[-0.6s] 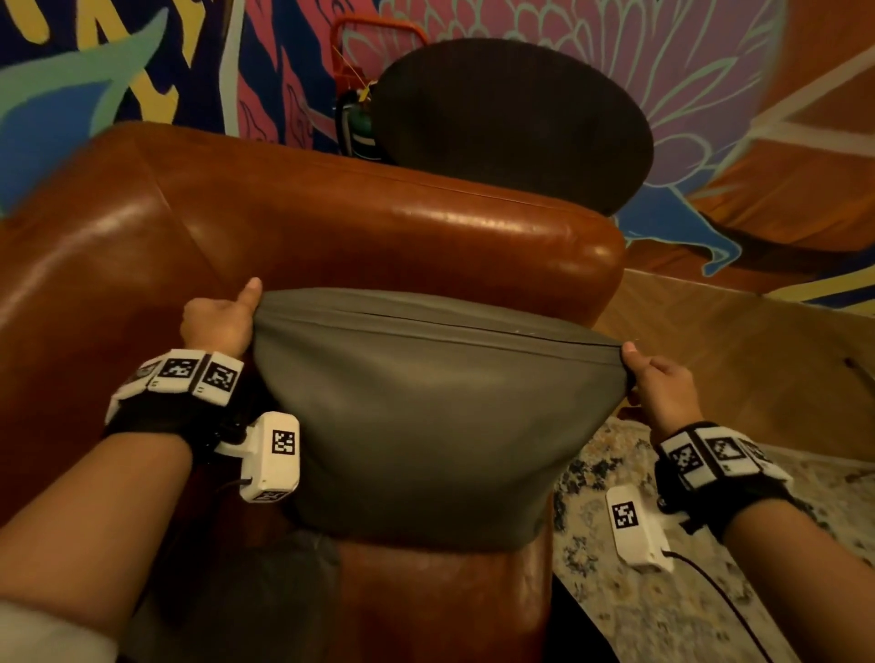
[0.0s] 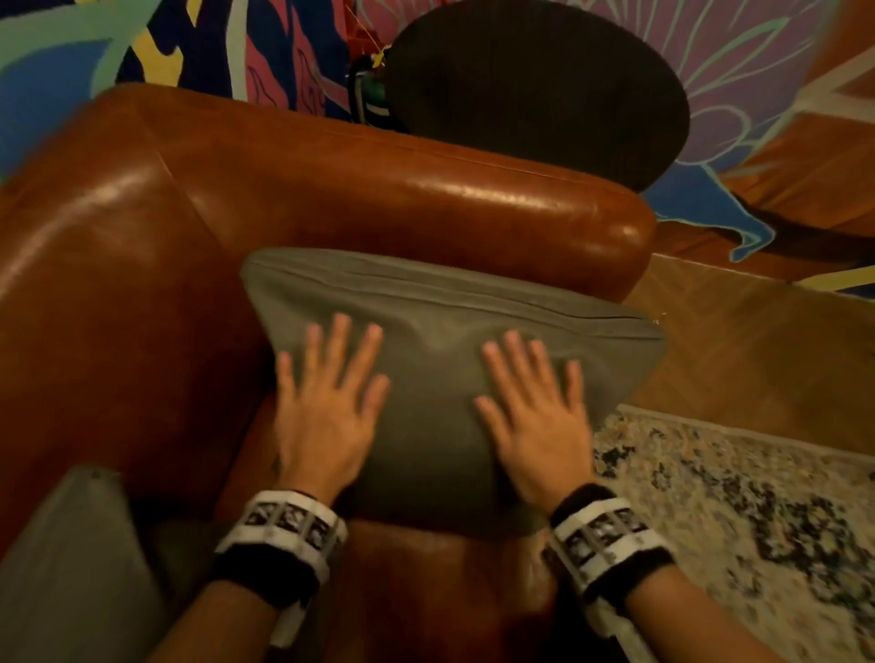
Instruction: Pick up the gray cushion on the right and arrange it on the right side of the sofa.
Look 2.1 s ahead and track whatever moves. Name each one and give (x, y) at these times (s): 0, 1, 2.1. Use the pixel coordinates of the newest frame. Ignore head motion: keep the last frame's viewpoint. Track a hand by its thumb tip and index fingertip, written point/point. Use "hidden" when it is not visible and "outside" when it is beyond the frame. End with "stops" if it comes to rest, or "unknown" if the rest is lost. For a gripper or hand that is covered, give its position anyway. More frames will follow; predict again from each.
left hand: (381, 380)/(371, 337) (265, 256)/(257, 280) (254, 273)/(275, 326)
right hand: (484, 399)/(493, 350) (645, 325)/(654, 331) (655, 355)/(644, 411)

